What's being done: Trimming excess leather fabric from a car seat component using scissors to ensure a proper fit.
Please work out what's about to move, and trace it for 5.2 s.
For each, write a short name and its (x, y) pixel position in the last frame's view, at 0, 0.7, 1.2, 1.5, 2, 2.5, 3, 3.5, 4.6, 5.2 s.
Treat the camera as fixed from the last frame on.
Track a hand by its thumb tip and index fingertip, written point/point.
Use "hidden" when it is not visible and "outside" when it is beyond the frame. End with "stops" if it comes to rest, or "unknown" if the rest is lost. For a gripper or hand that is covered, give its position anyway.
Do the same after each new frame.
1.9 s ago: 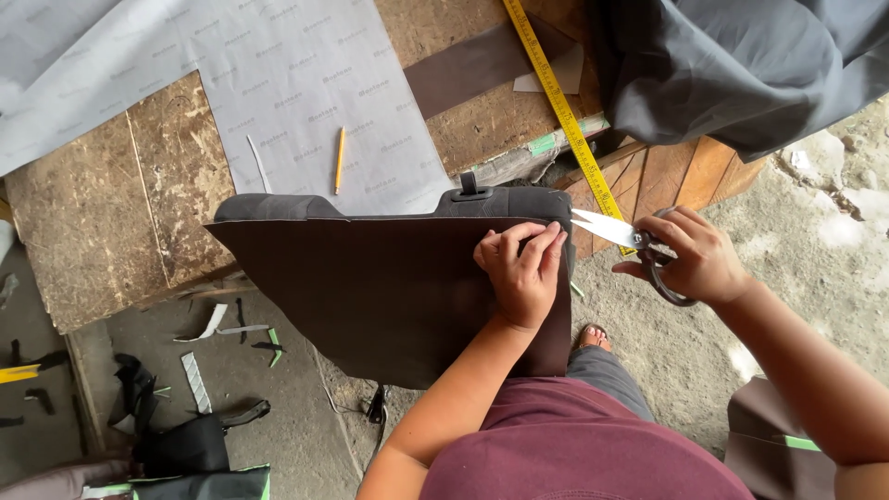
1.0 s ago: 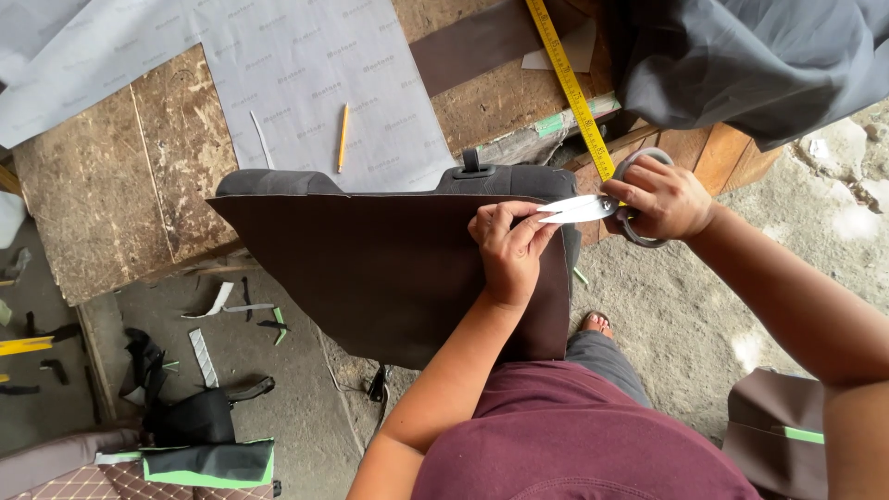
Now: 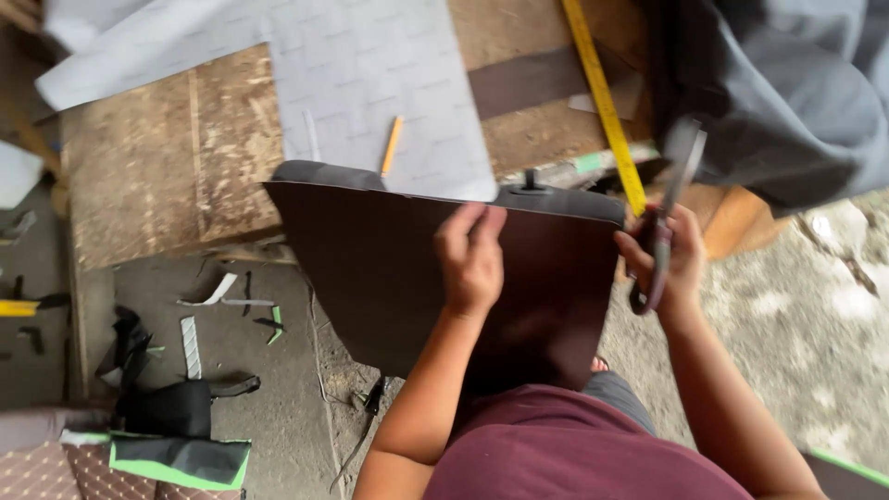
large scissors with dark handles: (664, 219) (714, 273) (663, 255) (678, 256) (660, 233) (667, 288) (667, 260) (656, 259) (580, 230) (538, 224)
dark brown leather panel: (438, 292) (451, 291) (409, 276) (415, 275) (442, 265) (430, 259) (435, 268) (439, 270) (420, 263) (410, 266)
dark grey car seat backrest: (451, 201) (463, 216) (435, 214) (439, 216) (449, 208) (449, 214) (444, 221) (445, 220) (434, 205) (425, 205)
left hand: (492, 231)/(491, 210) (322, 214)/(273, 200) (481, 270)/(473, 250) (503, 253)/(488, 230) (558, 271)/(527, 253) (560, 281)/(543, 267) (567, 287)/(572, 271) (579, 289)/(579, 266) (515, 259)/(499, 248) (511, 251)/(476, 229)
right hand: (619, 235)/(652, 209) (684, 273)/(710, 243) (630, 259)/(659, 236) (640, 267)/(669, 242) (635, 261)/(644, 218) (662, 322)/(657, 265) (659, 309)/(667, 240) (651, 302)/(658, 246) (574, 278)/(593, 223) (534, 270)/(550, 218)

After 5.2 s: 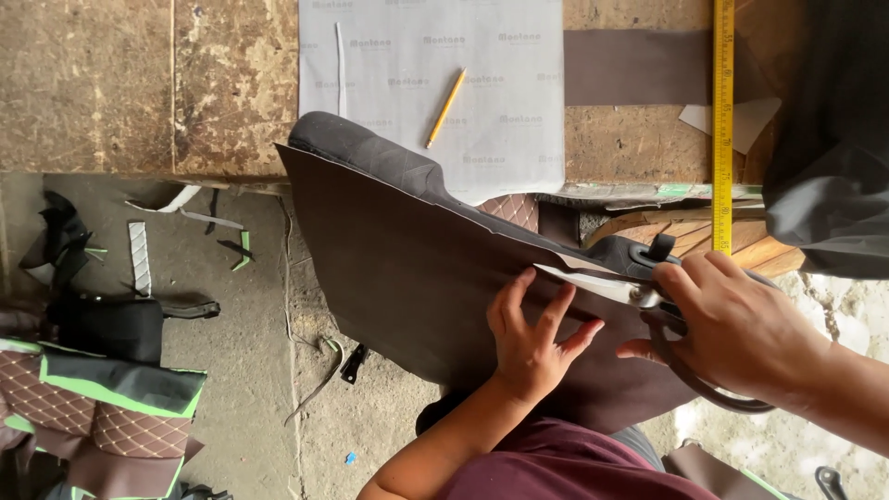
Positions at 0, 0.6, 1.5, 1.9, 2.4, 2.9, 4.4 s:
large scissors with dark handles: (646, 296) (645, 297) (691, 306) (720, 319) (711, 319) (699, 306) (585, 256)
dark grey car seat backrest: (500, 229) (485, 222) (500, 226) (505, 228) (504, 226) (499, 223) (467, 203)
left hand: (601, 320)/(569, 288) (559, 301)/(539, 277) (603, 326)/(570, 285) (601, 324)/(585, 288) (604, 325)/(588, 286) stops
right hand: (626, 353)/(664, 294) (612, 346)/(661, 286) (673, 361)/(703, 285) (701, 377)/(731, 294) (688, 370)/(725, 311) (675, 369)/(711, 278) (586, 303)/(602, 244)

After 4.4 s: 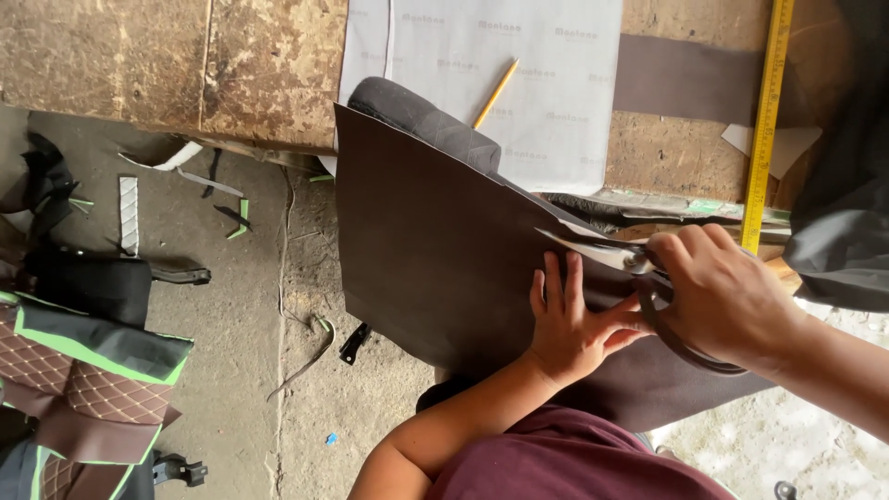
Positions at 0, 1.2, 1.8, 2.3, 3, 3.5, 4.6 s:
large scissors with dark handles: (638, 261) (594, 232) (592, 230) (577, 221) (539, 197) (506, 171) (539, 103)
dark brown leather panel: (500, 285) (522, 310) (507, 305) (501, 304) (500, 306) (500, 307) (489, 307)
dark grey car seat backrest: (521, 194) (488, 159) (490, 156) (488, 156) (488, 150) (479, 144) (487, 155)
left hand: (652, 331)/(641, 294) (536, 241)/(470, 194) (495, 201)/(407, 132) (504, 207)/(405, 131) (510, 209)/(408, 130) (509, 208)/(394, 136) (509, 207)/(398, 132)
right hand: (634, 308)/(658, 251) (570, 283)/(615, 227) (570, 284)/(615, 227) (550, 275)/(598, 218) (513, 244)/(553, 192) (482, 224)/(523, 165) (505, 148)/(548, 94)

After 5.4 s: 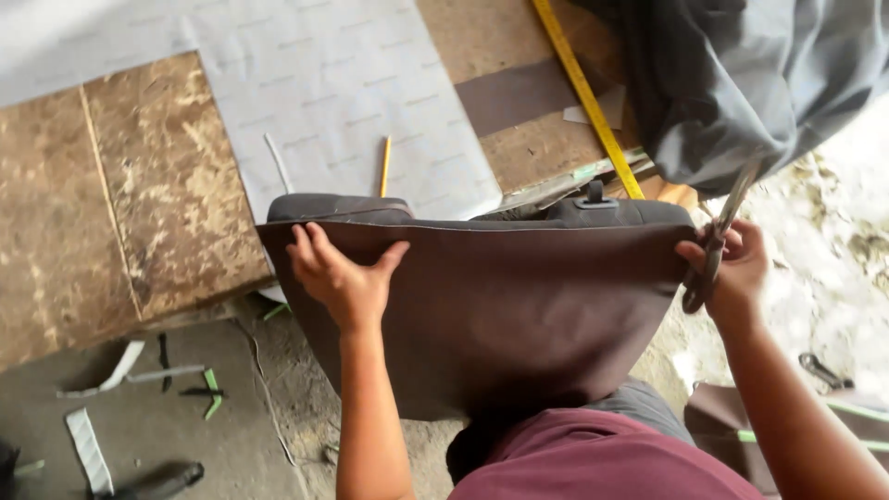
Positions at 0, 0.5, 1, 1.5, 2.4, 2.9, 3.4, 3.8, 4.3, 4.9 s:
large scissors with dark handles: (717, 236) (718, 233) (716, 235) (721, 249) (714, 264) (701, 281) (458, 307) (253, 328) (269, 308) (265, 298)
dark brown leather panel: (486, 312) (478, 325) (498, 329) (500, 351) (465, 319) (486, 316) (413, 301) (377, 260) (364, 253) (349, 259)
dark grey car seat backrest: (479, 224) (486, 222) (494, 213) (495, 225) (500, 221) (497, 228) (449, 232) (416, 205) (398, 200) (393, 200)
left hand: (394, 243)/(308, 227) (342, 245)/(310, 236) (304, 229)/(248, 201) (268, 231)/(266, 225) (267, 225)/(316, 241) (312, 238)/(330, 241) (318, 244)/(342, 253) (310, 240)/(329, 249) (318, 246)/(330, 255) (299, 236)/(324, 248)
right hand: (680, 247)/(719, 228) (688, 239)/(722, 224) (682, 235)/(723, 229) (687, 240)/(728, 246) (707, 264)/(730, 264) (699, 246)/(722, 258) unknown

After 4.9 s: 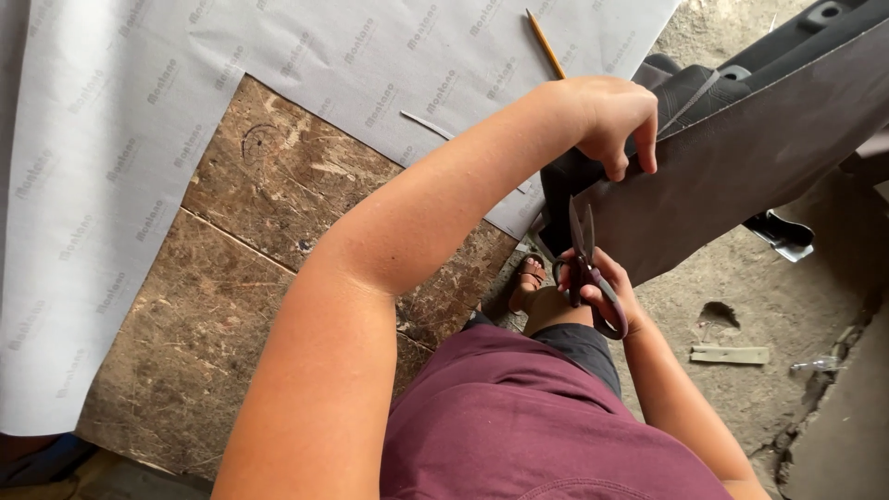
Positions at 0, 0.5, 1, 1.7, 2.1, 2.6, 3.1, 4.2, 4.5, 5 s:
large scissors with dark handles: (583, 264) (583, 261) (582, 252) (571, 257) (555, 259) (549, 247) (511, 295) (691, 57) (706, 63) (713, 77)
dark brown leather panel: (729, 160) (731, 158) (734, 161) (730, 167) (730, 174) (734, 170) (739, 163) (782, 186) (766, 186) (765, 180)
dark grey car seat backrest: (771, 53) (776, 50) (774, 51) (773, 52) (773, 54) (774, 54) (781, 51) (637, 114) (673, 92) (632, 103)
left hand: (615, 180)/(648, 173) (613, 178)/(647, 172) (613, 177)/(646, 172) (616, 176)/(650, 171) (618, 175)/(652, 171) (622, 175)/(652, 171) (616, 175)/(648, 172) (647, 218)/(659, 194) (660, 193)/(636, 173) (687, 165)/(660, 148)
right hand: (586, 290)/(565, 256) (585, 290)/(562, 256) (587, 281)/(563, 247) (567, 278)/(552, 255) (553, 270)/(535, 260) (553, 255)/(528, 244) (490, 293)/(492, 287) (665, 104)/(697, 57) (685, 113)/(714, 52) (703, 125)/(718, 66)

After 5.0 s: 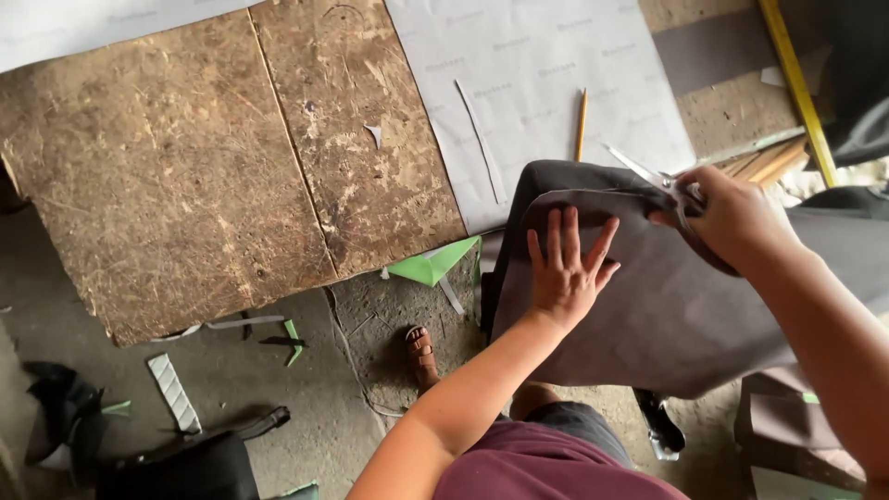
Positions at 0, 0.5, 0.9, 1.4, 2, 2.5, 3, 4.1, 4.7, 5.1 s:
large scissors with dark handles: (672, 189) (681, 177) (666, 226) (636, 177) (618, 173) (611, 157) (639, 149) (598, 141) (598, 123) (577, 127)
dark brown leather panel: (667, 299) (716, 272) (697, 274) (706, 252) (677, 253) (677, 257) (670, 276) stops
dark grey car seat backrest: (611, 181) (617, 189) (604, 198) (587, 169) (562, 163) (552, 161) (557, 172) (551, 160) stops
left hand: (622, 261)/(611, 222) (638, 254)/(602, 215) (628, 252)/(592, 239) (648, 237)/(606, 200) (653, 232)/(611, 196) (660, 230)/(618, 196) (672, 231)/(629, 194) (674, 225)/(628, 190) (676, 222)/(632, 185) (680, 220)/(636, 183)
right hand: (648, 216)/(680, 189) (690, 224)/(675, 174) (677, 253)/(654, 206) (646, 222)/(635, 171) (632, 209)/(618, 164) (637, 201)/(619, 153) (669, 178)/(632, 147) (638, 173)/(583, 135) (657, 149)/(603, 121) (639, 145)/(571, 134)

